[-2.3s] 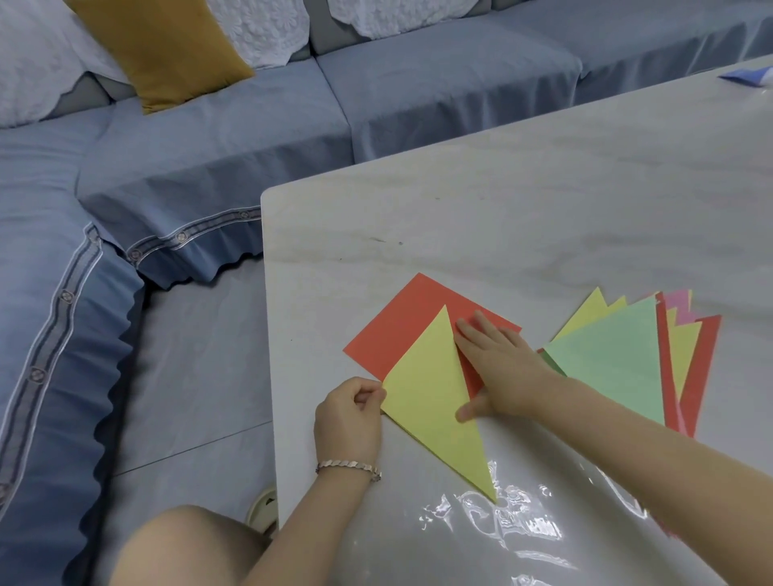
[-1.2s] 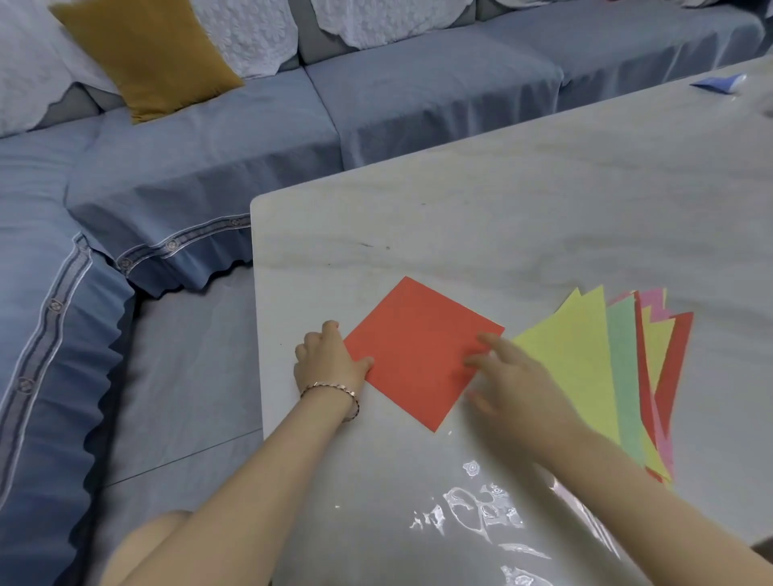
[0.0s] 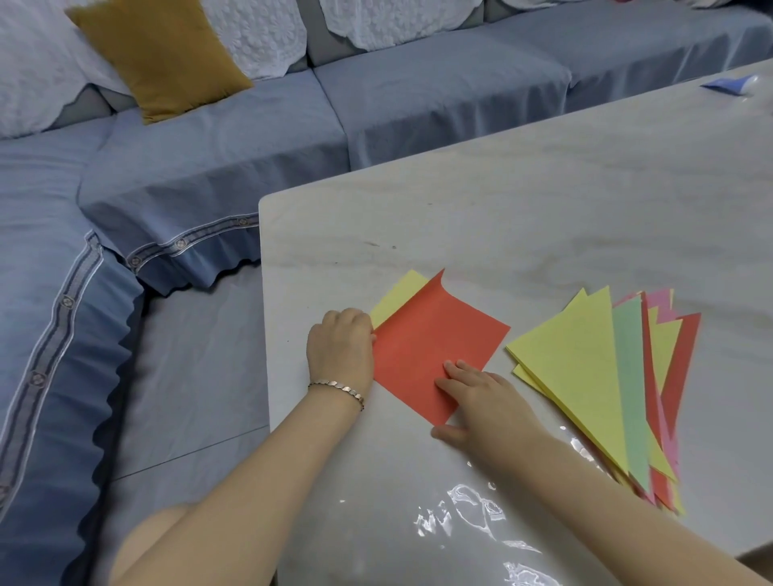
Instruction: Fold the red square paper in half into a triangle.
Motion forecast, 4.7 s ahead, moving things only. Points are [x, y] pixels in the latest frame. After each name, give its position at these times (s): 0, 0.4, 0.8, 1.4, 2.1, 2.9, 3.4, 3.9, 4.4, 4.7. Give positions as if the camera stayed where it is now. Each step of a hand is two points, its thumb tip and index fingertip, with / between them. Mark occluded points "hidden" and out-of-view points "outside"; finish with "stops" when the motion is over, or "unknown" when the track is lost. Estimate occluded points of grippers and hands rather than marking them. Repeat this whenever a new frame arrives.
red paper: [432, 344] [430, 331] [425, 357] [434, 397] [444, 413] [447, 432] [447, 448] [435, 390] stops
left hand: [365, 323]/[364, 328] [364, 340]/[370, 348] [363, 364]/[374, 362] [424, 384]/[431, 357] [431, 383]/[439, 356] [431, 382]/[440, 362] [443, 386]/[451, 366] [387, 377]/[393, 380] stops
right hand: [424, 422]/[425, 369] [444, 417]/[432, 366] [452, 384]/[468, 411] [437, 378]/[439, 389] [445, 379]/[460, 365] [451, 382]/[459, 371] [438, 386]/[443, 390] [460, 422]/[454, 443] [452, 351]/[450, 325] [447, 323]/[451, 314]

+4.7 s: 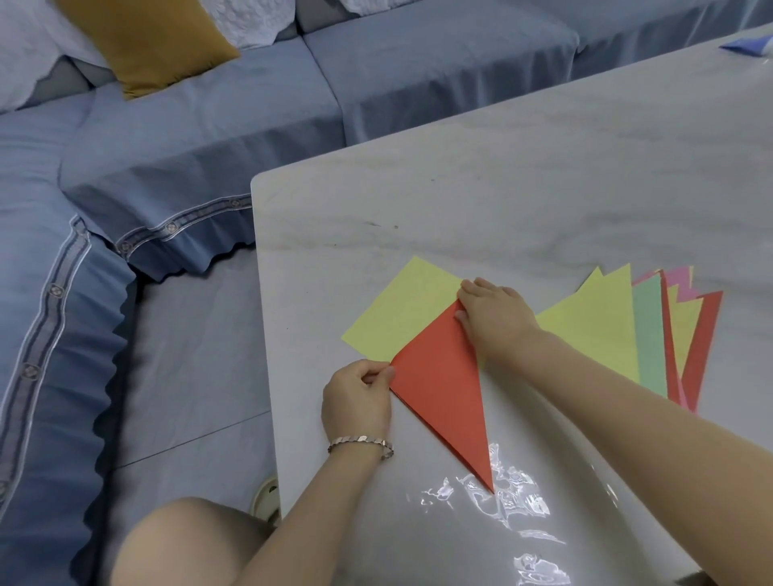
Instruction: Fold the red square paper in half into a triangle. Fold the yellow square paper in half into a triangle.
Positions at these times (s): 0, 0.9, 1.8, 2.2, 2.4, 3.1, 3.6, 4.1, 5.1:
red paper: [444, 384] [450, 384] [608, 347] stops
yellow paper: [407, 306] [407, 306] [433, 331] [439, 331] [434, 318] [434, 376] [454, 402] [462, 424] [467, 441]
left hand: [390, 369]/[397, 369] [387, 366]/[394, 368] [379, 321]/[341, 293] [376, 317]/[373, 313] [375, 308]/[377, 311] [361, 388]/[371, 392] [453, 374]/[426, 343] [427, 384]/[444, 370] [442, 394]/[456, 389]
right hand: [455, 306]/[458, 297] [462, 481]/[470, 358] [458, 379]/[443, 354] [437, 411]/[437, 367] [442, 413]/[444, 373] [465, 383]/[454, 380] [461, 381]/[461, 393] [473, 375]/[473, 362] [475, 389]/[474, 386]

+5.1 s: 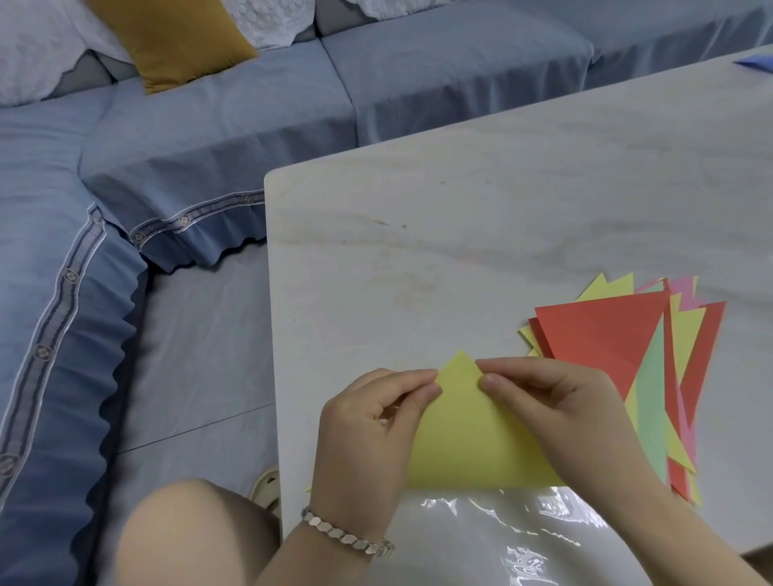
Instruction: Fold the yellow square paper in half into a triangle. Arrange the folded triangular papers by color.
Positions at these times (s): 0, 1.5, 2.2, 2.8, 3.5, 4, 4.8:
yellow paper: [465, 433] [417, 391] [416, 394] [415, 361] [427, 343] [431, 349] [397, 282]
left hand: [443, 384]/[456, 379] [359, 370]/[365, 369] [358, 371]/[363, 370] [393, 306]/[401, 311] [433, 413]/[418, 357] [382, 402]/[356, 399] [342, 285]/[335, 290]
right hand: [475, 381]/[474, 376] [441, 319]/[437, 304] [436, 437]/[442, 342] [446, 422]/[452, 360] [434, 393]/[442, 385] [507, 409]/[516, 343] [573, 370]/[636, 335]

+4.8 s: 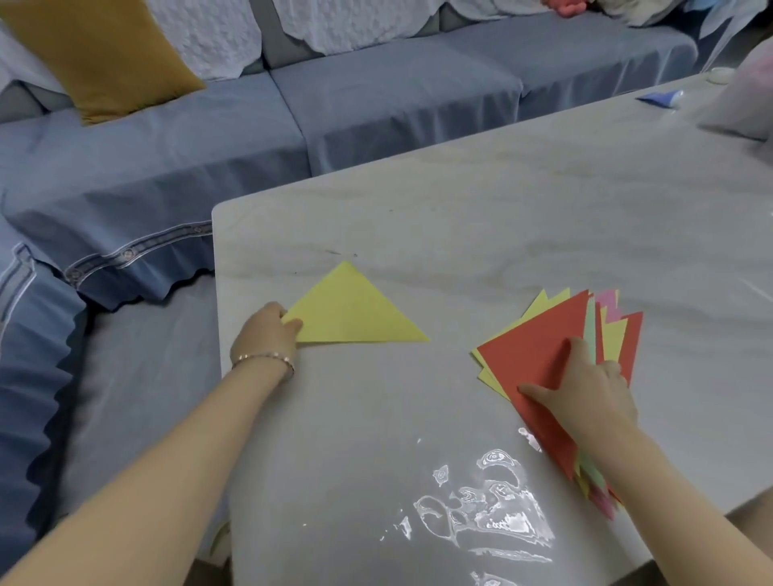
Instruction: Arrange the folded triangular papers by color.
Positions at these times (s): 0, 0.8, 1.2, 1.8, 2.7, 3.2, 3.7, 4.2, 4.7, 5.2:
yellow paper: [558, 298] [558, 298] [558, 298] [558, 298] [525, 360] [518, 361] [396, 412] [370, 391] [368, 395] [368, 398]
red paper: [543, 360] [397, 375] [376, 388] [376, 392] [378, 385] [344, 316] [312, 358] stops
yellow paper: [348, 312] [280, 341] stops
left hand: [293, 318]/[286, 323] [363, 393]/[368, 361] [368, 412]/[367, 407] [336, 458]/[309, 437] [340, 414]/[314, 402] [299, 335]/[276, 307] [360, 423]/[367, 415] [363, 428]/[365, 409] [362, 461]/[346, 405] [344, 446]/[301, 407]
right hand: [517, 386]/[570, 347] [445, 408]/[447, 367] [379, 438]/[377, 425] [437, 436]/[454, 411] [511, 386]/[554, 364] [523, 375]/[520, 350] [417, 438]/[414, 413] [392, 437]/[395, 409] [394, 441]/[408, 423] [442, 434]/[462, 413]

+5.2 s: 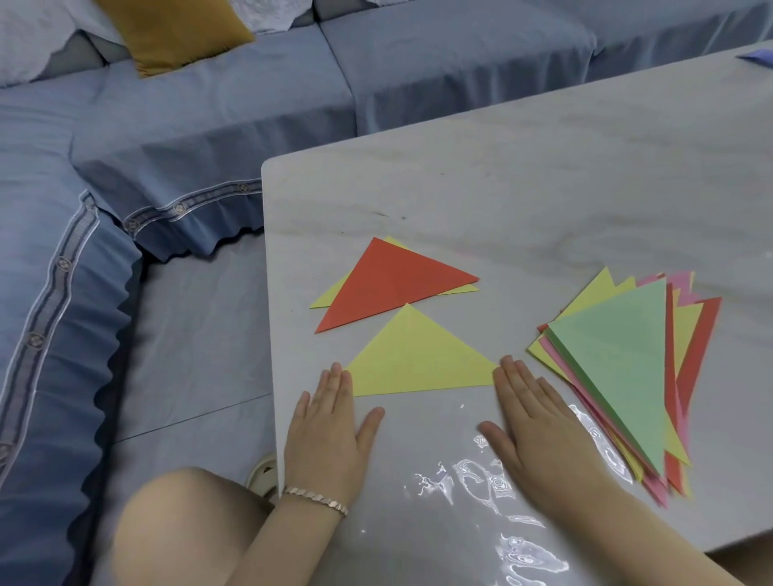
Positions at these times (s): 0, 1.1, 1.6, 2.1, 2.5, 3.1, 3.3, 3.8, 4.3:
yellow paper: [413, 360] [404, 278] stops
green paper triangle: [624, 356] [609, 348] [455, 345] [428, 344] [420, 350] [424, 353] [425, 351] [434, 353] [407, 280]
pink paper triangle: [558, 360] [558, 360] [558, 360] [558, 360] [558, 360] [558, 360] [558, 360] [605, 342] [554, 350]
left hand: [390, 403]/[345, 363] [368, 291]/[336, 255] [422, 357]/[432, 344] [407, 360]/[402, 341] [423, 410]/[403, 393] [387, 406]/[366, 391] [395, 378]/[361, 346] [379, 361]/[370, 361] [370, 291]/[337, 264]
right hand: [487, 403]/[506, 386] [616, 362]/[638, 310] [493, 369]/[492, 336] [451, 387]/[445, 368] [447, 390]/[452, 376] [519, 403]/[508, 340] [505, 382]/[490, 381] [581, 371]/[631, 335] [586, 349]/[573, 336]

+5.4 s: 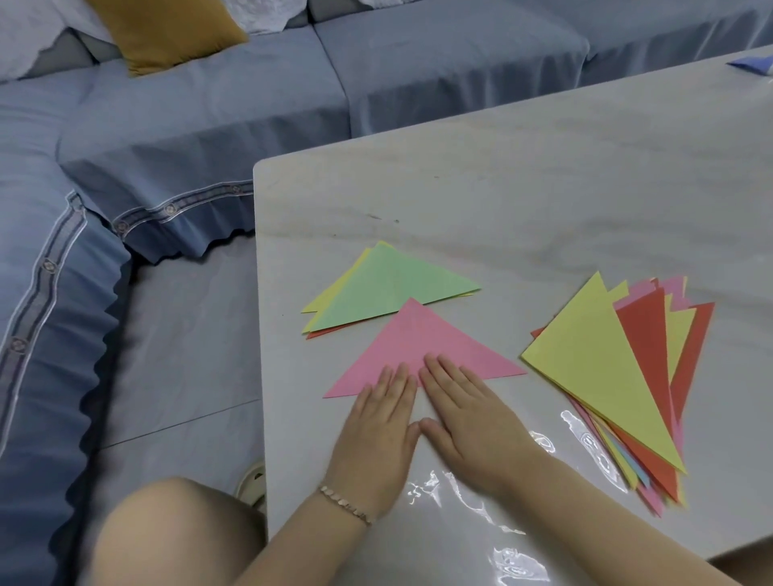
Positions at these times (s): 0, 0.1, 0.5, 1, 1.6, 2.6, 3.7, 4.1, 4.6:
pink paper triangle: [417, 350] [417, 351] [417, 354] [422, 354] [424, 352] [367, 289] stops
yellow paper: [594, 356] [594, 356] [594, 356] [594, 356] [584, 344] [443, 350] [422, 359] stops
left hand: [414, 401]/[406, 383] [413, 404]/[402, 385] [390, 422]/[358, 368] [381, 383]/[357, 361] [370, 367]/[368, 362] [402, 362]/[401, 324] [380, 416]/[365, 400] [361, 414]/[351, 412] [388, 382]/[356, 349]
right hand: [424, 394]/[432, 378] [419, 404]/[435, 380] [455, 401]/[475, 375] [510, 418]/[493, 395] [570, 368]/[616, 330] [522, 367]/[574, 323] [488, 402]/[501, 374] [508, 417]/[518, 392] [583, 375]/[645, 361]

